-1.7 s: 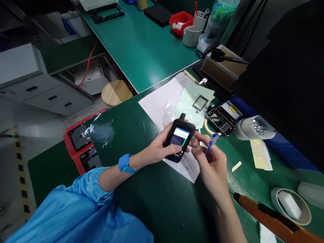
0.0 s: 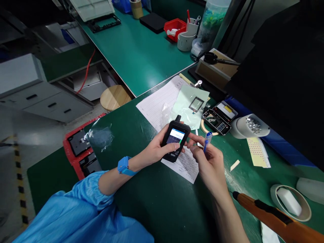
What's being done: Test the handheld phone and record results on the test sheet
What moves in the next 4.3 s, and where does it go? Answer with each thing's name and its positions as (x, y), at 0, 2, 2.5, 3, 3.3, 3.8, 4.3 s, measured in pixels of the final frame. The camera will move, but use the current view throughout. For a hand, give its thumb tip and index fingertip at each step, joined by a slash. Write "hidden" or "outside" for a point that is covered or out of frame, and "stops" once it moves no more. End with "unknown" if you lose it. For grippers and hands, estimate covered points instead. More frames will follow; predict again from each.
black handheld phone with antenna: (175, 140) (167, 130) (168, 131) (172, 135) (175, 139) (169, 132) (168, 131)
blue ballpoint pen: (207, 143) hidden hidden hidden (226, 148) (227, 149) (234, 151)
left hand: (182, 143)/(185, 122) (170, 127)/(172, 120) (169, 127)/(173, 121) (170, 130)/(177, 123) (174, 137)/(180, 125) (167, 128)/(173, 118) (166, 128)/(174, 117)

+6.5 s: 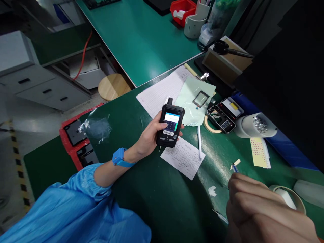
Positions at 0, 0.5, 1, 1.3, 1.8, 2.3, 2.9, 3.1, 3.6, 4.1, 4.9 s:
black handheld phone with antenna: (171, 125) (171, 125) (170, 125) (170, 125) (170, 125) (170, 125) (169, 125) (170, 125) (183, 143) (183, 142) (181, 141)
blue ballpoint pen: hidden (229, 174) (224, 175) (221, 175) (216, 173) (215, 172) (215, 173) (213, 172) (206, 146) stops
left hand: (170, 123)/(177, 112) (171, 123)/(176, 112) (172, 124)/(176, 111) (171, 124)/(176, 111) (172, 124)/(176, 112) (172, 123)/(176, 111) (171, 123)/(176, 110) (171, 126)/(177, 111) (180, 159)/(195, 128) (178, 164)/(194, 125) (182, 161)/(194, 126)

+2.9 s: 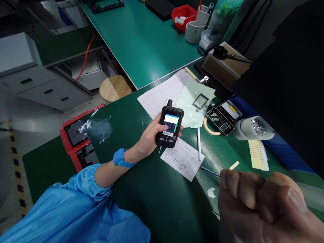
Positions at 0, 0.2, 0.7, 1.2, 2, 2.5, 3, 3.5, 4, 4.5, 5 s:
black handheld phone with antenna: (170, 126) (171, 127) (183, 144) (183, 143) (181, 142) (181, 142) (181, 142) (174, 132) (176, 135) (181, 140) (181, 140)
blue ballpoint pen: (214, 173) (211, 172) (205, 147) (206, 147) (206, 145) (205, 145) (205, 145) (216, 148) (207, 146) stops
left hand: (172, 124)/(176, 112) (171, 127)/(178, 113) (180, 159)/(195, 129) (178, 165)/(194, 127) (182, 162)/(194, 127) (184, 156)/(192, 127) (185, 157)/(192, 128) (179, 143)/(183, 119) (181, 146)/(187, 118) (184, 153)/(193, 123) (184, 153)/(191, 125)
right hand: (289, 173)/(273, 213) (249, 161)/(247, 191) (182, 145)/(195, 128) (182, 145)/(195, 128) (186, 146)/(195, 127) (185, 145)/(194, 127) (183, 145)/(193, 128) (200, 141)/(200, 129) (189, 143)/(196, 126) (184, 143)/(194, 129) (188, 142)/(194, 128)

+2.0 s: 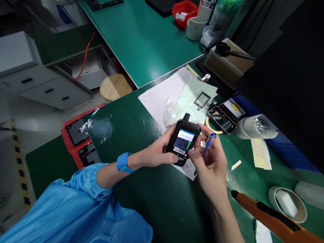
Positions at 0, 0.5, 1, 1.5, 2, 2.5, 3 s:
black handheld phone with antenna: (183, 142) (183, 142) (183, 142) (176, 132) (178, 134) (183, 140) (183, 139)
blue ballpoint pen: (209, 144) (208, 144) (208, 144) (219, 147) (210, 145) stops
left hand: (184, 161)/(196, 126) (186, 156)/(194, 126) (187, 157)/(194, 127) (181, 142)/(185, 118) (183, 145)/(189, 117) (186, 152)/(195, 122) (186, 152)/(193, 124)
right hand: (188, 146)/(197, 126) (187, 144)/(196, 126) (185, 144)/(195, 127) (203, 140)/(202, 128) (191, 142)/(198, 125) (186, 142)/(196, 129) (190, 142)/(196, 128)

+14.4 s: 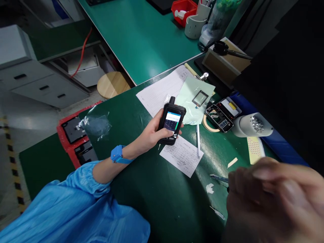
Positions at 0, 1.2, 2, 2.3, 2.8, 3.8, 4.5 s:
black handheld phone with antenna: (171, 124) (183, 141) stops
blue ballpoint pen: (224, 180) (203, 140) stops
left hand: (176, 132)/(177, 110) (181, 158)/(192, 123) stops
right hand: (276, 174)/(257, 177) (180, 143)/(193, 123) (183, 140)/(193, 123) (181, 142)/(193, 121) (182, 142)/(192, 121) stops

